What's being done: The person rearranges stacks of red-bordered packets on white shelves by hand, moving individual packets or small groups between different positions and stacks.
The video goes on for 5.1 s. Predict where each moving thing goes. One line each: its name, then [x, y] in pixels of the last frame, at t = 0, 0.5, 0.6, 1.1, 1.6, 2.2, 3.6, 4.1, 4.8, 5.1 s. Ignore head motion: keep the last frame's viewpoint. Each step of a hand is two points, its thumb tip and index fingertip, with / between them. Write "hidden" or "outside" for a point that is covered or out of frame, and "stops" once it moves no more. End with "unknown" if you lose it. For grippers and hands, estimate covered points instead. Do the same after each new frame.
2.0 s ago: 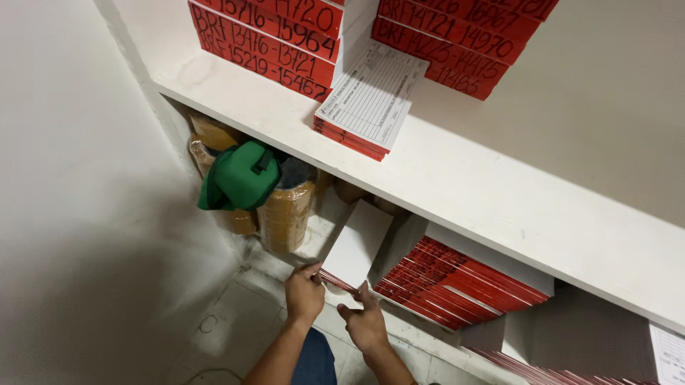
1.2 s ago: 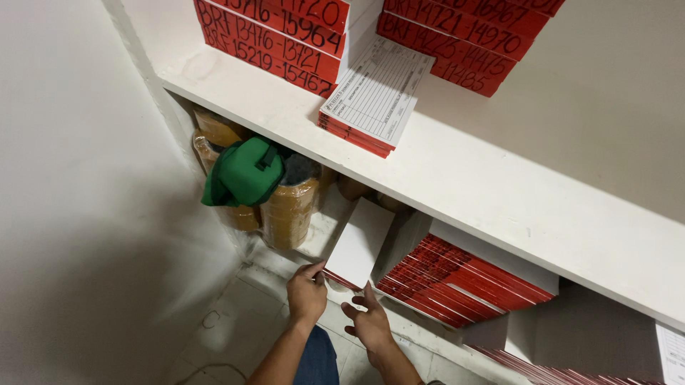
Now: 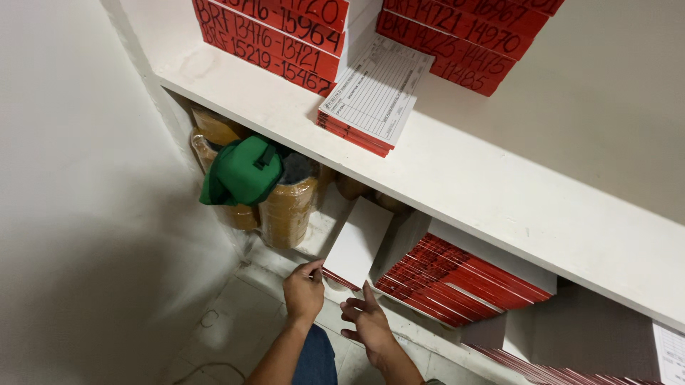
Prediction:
blank white pad with red edge: [358, 243] [357, 242] [358, 243] [358, 241] [370, 237] [370, 237] [370, 237] hidden hidden hidden
printed form pad with red edge: [377, 90] [377, 90] [377, 90] [377, 90] [377, 90] [373, 84] [332, 293] [355, 257] [360, 237] [361, 236]
left hand: [317, 271]/[323, 260] [320, 271]/[324, 261] [320, 270]/[323, 262] [318, 272]/[325, 259] [331, 252]/[331, 244] [353, 204]/[356, 189] [309, 316]/[310, 294] [334, 278]/[335, 267] [338, 265]/[328, 256] [335, 267]/[329, 254]
right hand: [342, 302]/[366, 283] [354, 299]/[364, 285] [356, 295]/[364, 287] [357, 287]/[368, 281] [345, 287]/[348, 274] [381, 142]/[375, 114] [331, 330]/[355, 294] [358, 285]/[375, 271] [365, 284]/[369, 268] [364, 283]/[371, 273]

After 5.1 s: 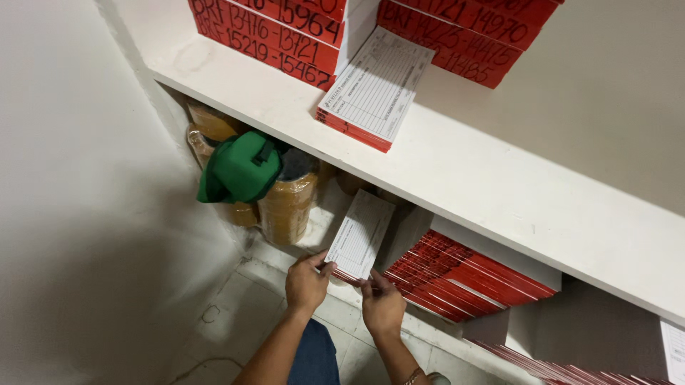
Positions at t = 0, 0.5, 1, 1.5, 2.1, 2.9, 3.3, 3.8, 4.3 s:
printed form pad with red edge: [360, 234] [361, 236] [362, 271] [362, 271] [362, 271] [362, 271] [362, 271] [362, 271] hidden
printed form pad with red edge: [376, 86] [376, 86] [376, 86] [376, 86] [371, 77] [363, 194] [336, 261] [351, 274] [364, 236]
left hand: [334, 264]/[329, 251] [334, 264]/[329, 252] [329, 266]/[323, 247] [346, 235]/[352, 226] [359, 215]/[351, 157] [332, 224]/[338, 193] [305, 304]/[312, 274] [329, 290]/[333, 272] [338, 265]/[343, 249]
right hand: [364, 280]/[370, 270] [363, 283]/[369, 272] [363, 289]/[374, 273] [383, 182]/[387, 162] [368, 128]/[376, 114] [390, 288]/[394, 265] [342, 326]/[349, 284] [355, 316]/[356, 294] [373, 276]/[371, 268]

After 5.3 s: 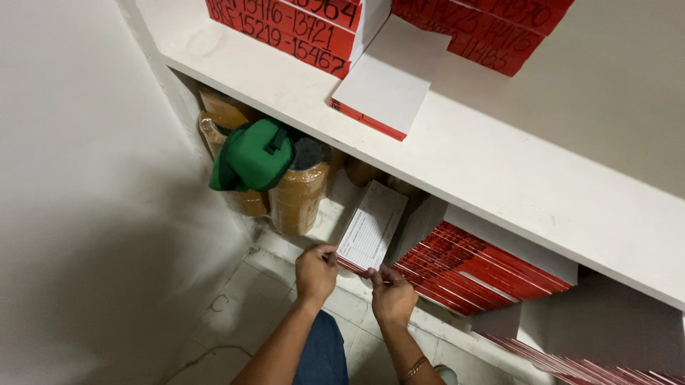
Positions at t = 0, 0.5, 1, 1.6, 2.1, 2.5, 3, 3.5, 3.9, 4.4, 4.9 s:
blank white pad with red edge: [391, 76] [391, 76] [391, 76] [389, 72] [394, 63] [409, 144] [375, 263] [358, 280] [378, 259] [381, 238] [382, 231]
left hand: [335, 253]/[337, 249] [332, 254]/[337, 252] [339, 250]/[340, 241] [374, 216]/[381, 205] [368, 188]/[363, 155] [345, 167]/[356, 145] [332, 282]/[318, 229] [334, 286]/[329, 255] [352, 262]/[350, 241] [341, 259]/[343, 243] [340, 253]/[341, 251]
right hand: [371, 269]/[381, 268] [371, 270]/[369, 274] [376, 275]/[379, 268] [380, 140]/[390, 114] [423, 141]/[396, 109] [422, 233]/[402, 208] [373, 285]/[399, 228] [355, 300]/[383, 271] [372, 281]/[384, 269] [379, 274]/[381, 264] [379, 271]/[383, 264]

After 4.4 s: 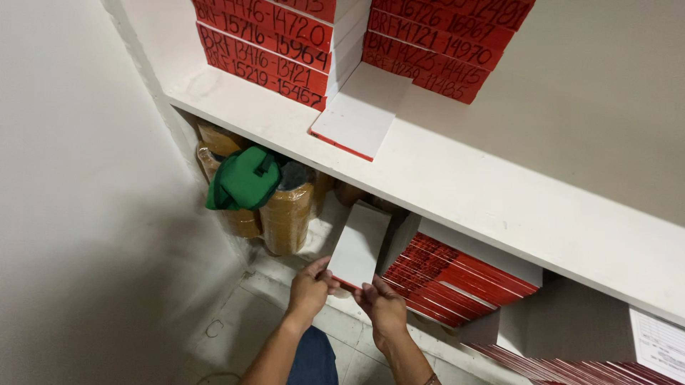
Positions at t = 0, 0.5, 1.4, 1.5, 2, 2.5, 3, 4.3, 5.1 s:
blank white pad with red edge: [361, 110] [361, 110] [361, 110] [361, 110] [361, 110] [357, 105] [365, 98] [348, 275] [356, 238]
left hand: [329, 272]/[331, 258] [328, 267]/[329, 265] [318, 263]/[322, 256] [320, 260]/[325, 252] [339, 203]/[310, 154] [323, 217]/[309, 145] [322, 216]/[314, 145] [332, 283]/[327, 265] [324, 267]/[326, 259]
right hand: [365, 286]/[367, 277] [365, 283]/[369, 277] [372, 284]/[378, 280] [378, 290]/[383, 288] [374, 256]/[369, 243] [355, 151]/[362, 138] [377, 154]/[369, 140] [363, 312]/[370, 297] [361, 276]/[372, 270]

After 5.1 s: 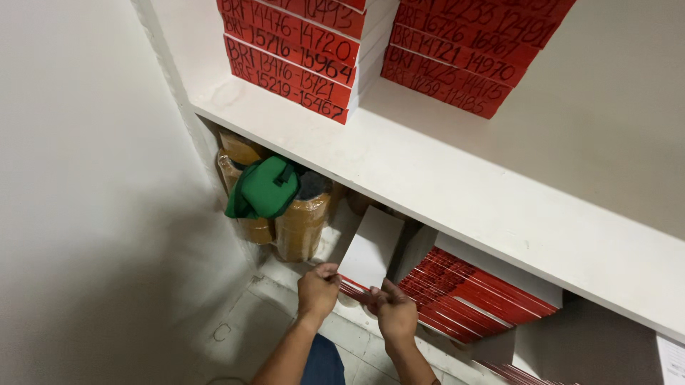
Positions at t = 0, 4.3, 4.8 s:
left hand: [336, 276]/[338, 268] outside outside

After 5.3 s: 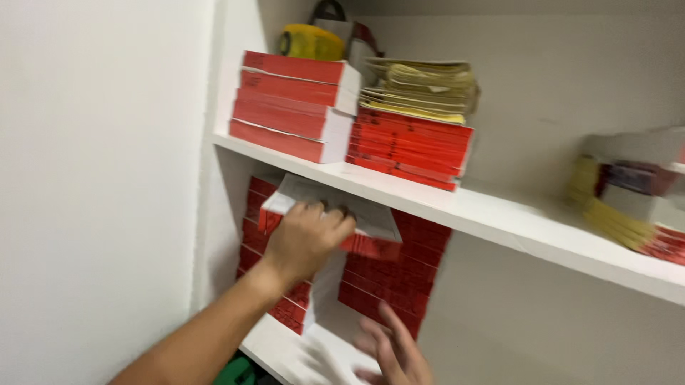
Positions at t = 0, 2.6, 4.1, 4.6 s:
thick red-edged packet with handwritten numbers: [332, 219] [621, 363] hidden hidden
right hand: [382, 339]/[383, 305] [566, 381]/[557, 341] unknown

